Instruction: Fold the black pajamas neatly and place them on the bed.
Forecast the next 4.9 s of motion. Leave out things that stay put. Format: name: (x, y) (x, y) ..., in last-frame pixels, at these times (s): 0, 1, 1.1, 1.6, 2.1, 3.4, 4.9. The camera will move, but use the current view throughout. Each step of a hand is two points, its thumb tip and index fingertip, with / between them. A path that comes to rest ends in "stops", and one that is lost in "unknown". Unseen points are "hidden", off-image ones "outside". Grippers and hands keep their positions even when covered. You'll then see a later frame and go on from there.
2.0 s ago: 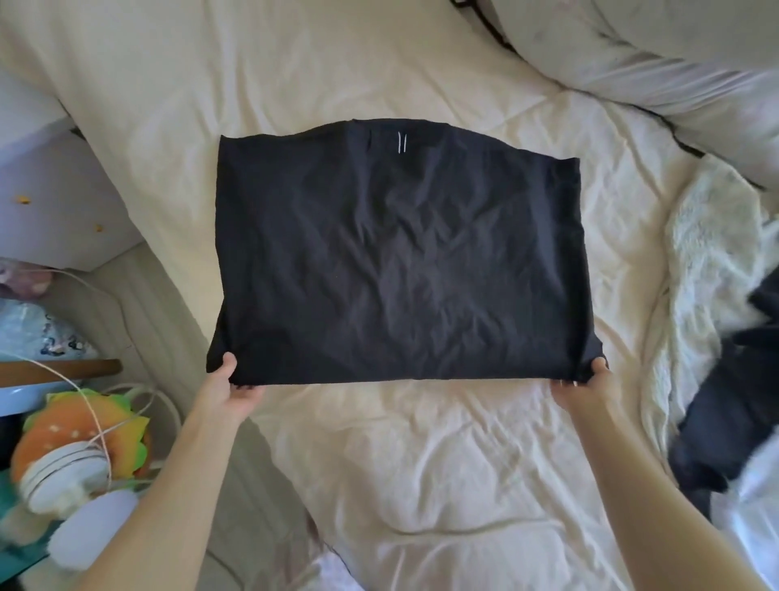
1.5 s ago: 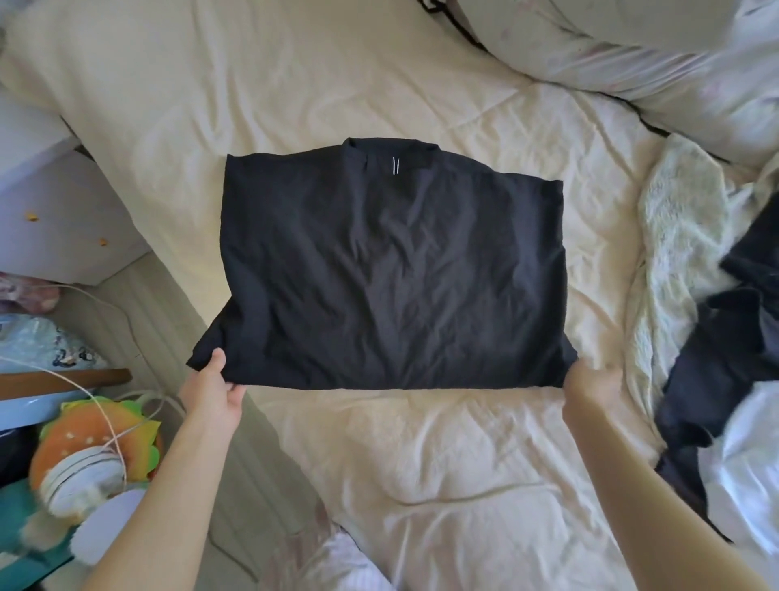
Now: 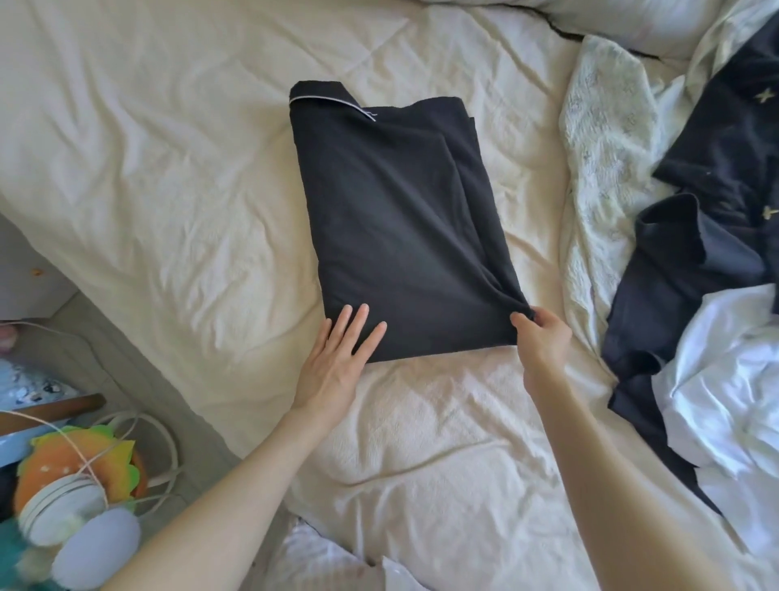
black pajama top with white piping: (402, 232) (406, 328) (406, 324) (398, 266) (397, 275) (396, 273) outside
left hand: (326, 364)/(376, 316) (321, 443)/(355, 426) (319, 434)/(347, 431) (306, 192)/(297, 166) (368, 256)/(366, 221) (312, 241)/(313, 243) unknown
right hand: (516, 319)/(516, 327) (498, 448)/(507, 449) (506, 430)/(516, 434) (504, 201)/(499, 211) (425, 255)/(437, 223) (469, 251)/(472, 252) unknown

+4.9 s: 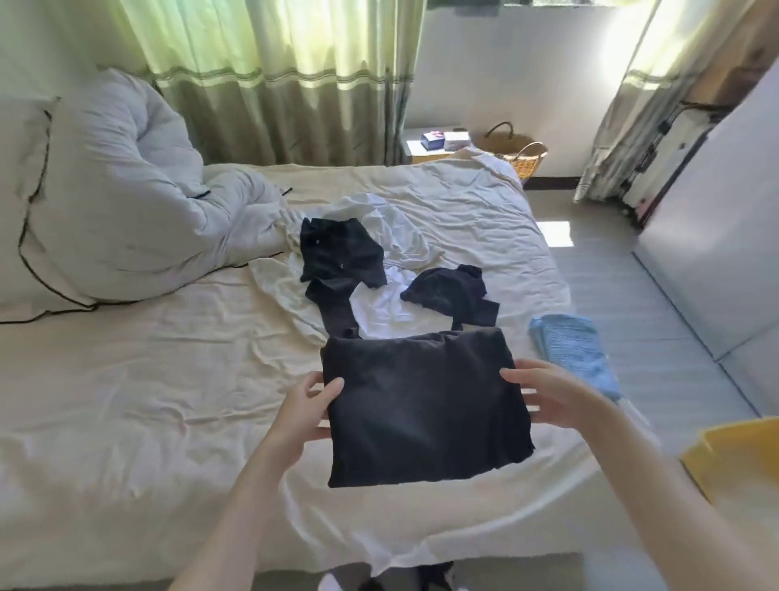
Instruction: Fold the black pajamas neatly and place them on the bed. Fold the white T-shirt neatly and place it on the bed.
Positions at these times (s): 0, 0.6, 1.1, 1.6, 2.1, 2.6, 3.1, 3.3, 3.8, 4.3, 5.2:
black pajama top with white piping: (426, 408) (693, 472) outside outside (677, 288) (553, 264) (529, 284) stops
left hand: (341, 378)/(343, 381) (644, 431)/(640, 432) outside outside/(777, 337) (681, 290)/(673, 293) (565, 276)/(563, 281) (549, 286)/(529, 293) (557, 272)/(533, 271) (629, 268)/(596, 272) (722, 352)/(686, 352) outside
right hand: (498, 375)/(489, 374) outside outside outside (722, 234)/(711, 236) (560, 222)/(558, 221) (535, 247)/(524, 242) (551, 244)/(533, 234) (621, 229)/(595, 211) (708, 293)/(672, 273) outside

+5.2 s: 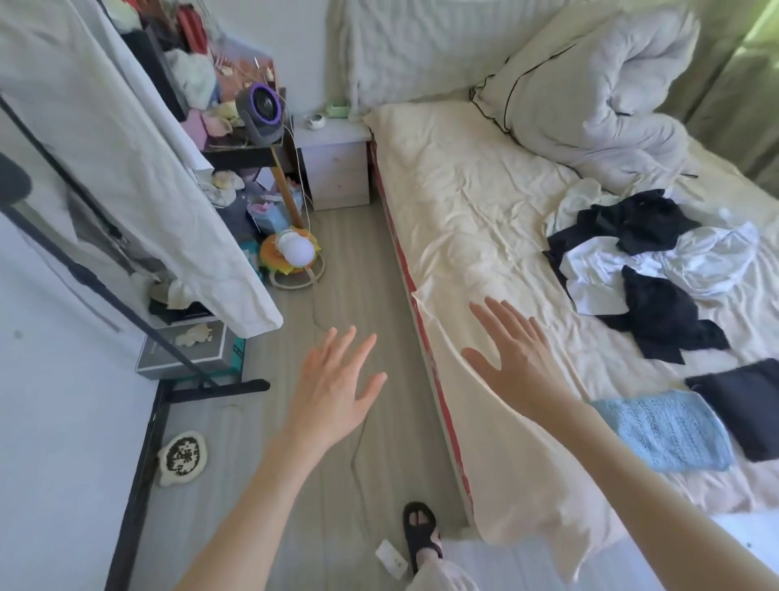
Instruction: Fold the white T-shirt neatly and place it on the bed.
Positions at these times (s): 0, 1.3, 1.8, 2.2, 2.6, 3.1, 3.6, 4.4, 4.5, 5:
white T-shirt with red lettering: (596, 273) (596, 273) (596, 273) (596, 273) (598, 250) (542, 185) (477, 115) (496, 82) (498, 88) (519, 74)
left hand: (383, 370)/(371, 329) (422, 150)/(422, 138) (485, 185)/(491, 180) (493, 257)/(504, 253) (494, 261)/(502, 260) (535, 182)/(552, 170) (509, 65)/(514, 67) (490, 86)/(489, 67) (493, 96)/(491, 79) (506, 92)/(504, 69)
right hand: (464, 346)/(472, 300) (470, 146)/(483, 131) (538, 208)/(553, 205) (571, 268)/(588, 267) (581, 262)/(578, 265) (551, 175)/(549, 167) (521, 92)/(521, 88) (515, 19)/(516, 22) (518, 20)/(519, 19) (535, 19)/(536, 22)

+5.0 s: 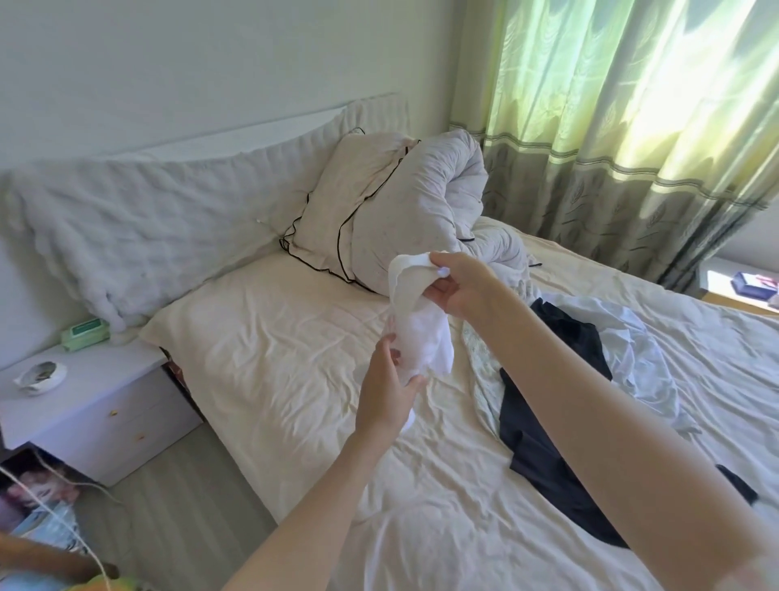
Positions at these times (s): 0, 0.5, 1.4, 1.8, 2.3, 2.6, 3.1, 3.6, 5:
white T-shirt with red lettering: (421, 329) (406, 356) (403, 465) (419, 495) (406, 451) (392, 446) (386, 498) (387, 489) outside
left hand: (425, 375)/(397, 333) (399, 361)/(390, 376) (385, 412)/(376, 368) (396, 410)/(395, 408) (366, 383)/(372, 384) (306, 371)/(310, 377) (304, 424)/(297, 416) (292, 437)/(293, 437) (248, 506)/(240, 515)
right hand: (422, 261)/(423, 262) (408, 252)/(404, 257) (384, 395)/(376, 396) (408, 397)/(400, 398) (451, 382)/(436, 377) (468, 395)/(456, 396) (453, 403)/(457, 415) (459, 396)/(460, 408) (467, 453)/(472, 474)

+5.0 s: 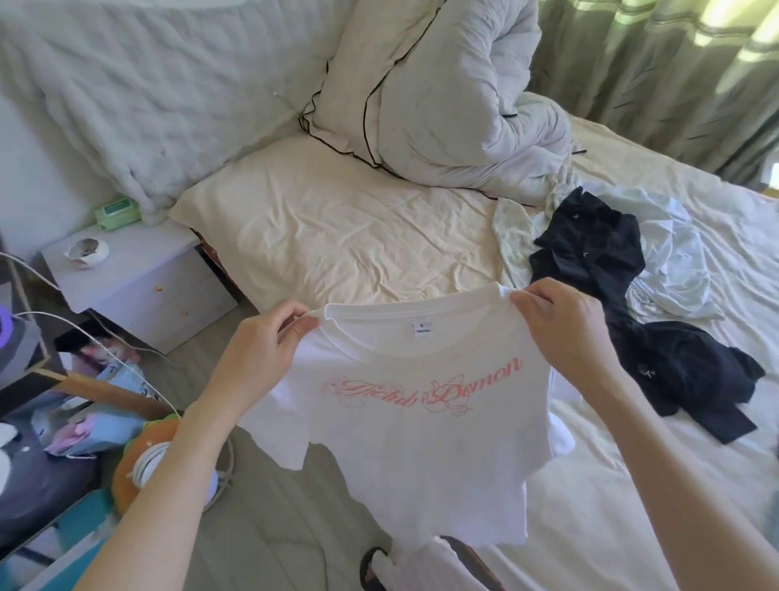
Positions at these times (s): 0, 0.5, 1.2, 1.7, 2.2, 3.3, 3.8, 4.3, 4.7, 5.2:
white T-shirt with red lettering: (426, 420) (398, 280) (401, 305) (397, 299) (392, 305) (409, 311) (423, 310) stops
left hand: (317, 318)/(308, 330) (348, 217)/(342, 223) (327, 265)/(327, 265) (328, 284)/(329, 282) (316, 284)/(314, 280) (410, 330)/(397, 305) (449, 283)/(453, 275) (450, 245)/(447, 264) (445, 266)/(441, 267) (444, 264)/(436, 271)
right hand: (518, 291)/(521, 309) (442, 214)/(447, 224) (389, 276)/(390, 264) (367, 309)/(368, 293) (346, 318)/(347, 301) (473, 285)/(476, 278) (472, 282)/(468, 290) (465, 285)/(464, 274) (440, 302)/(441, 298) (460, 301)/(456, 292)

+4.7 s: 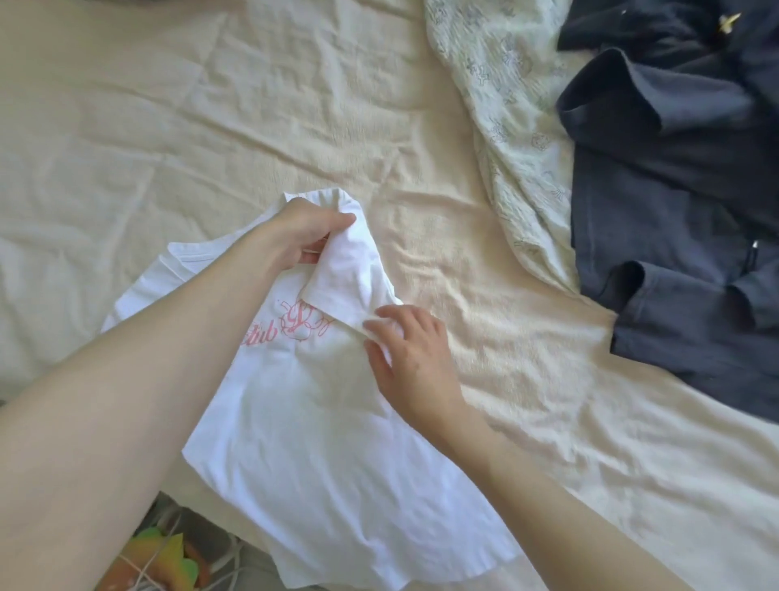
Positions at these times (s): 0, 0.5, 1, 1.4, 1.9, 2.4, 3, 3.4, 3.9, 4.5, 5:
white T-shirt with red lettering: (329, 390) (334, 387) (333, 396) (302, 399) (304, 406) (294, 447) (300, 428) (297, 430) (308, 403) (282, 412) (313, 400)
left hand: (354, 221)/(348, 224) (351, 217)/(341, 241) (332, 294)/(329, 257) (358, 385)/(360, 343) (236, 518)/(224, 494) (230, 572)/(234, 576) outside (212, 578)/(219, 553) (98, 401)/(85, 386) (134, 374)/(138, 367) (184, 404)/(183, 393)
right hand: (373, 346)/(371, 332) (419, 308)/(402, 284) (393, 344)/(388, 308) (394, 387)/(390, 338) (371, 528)/(359, 475) (427, 568)/(404, 517) (522, 502)/(527, 516) (397, 479)/(403, 426) (165, 454)/(156, 405) (253, 381)/(251, 387) (220, 356)/(213, 356)

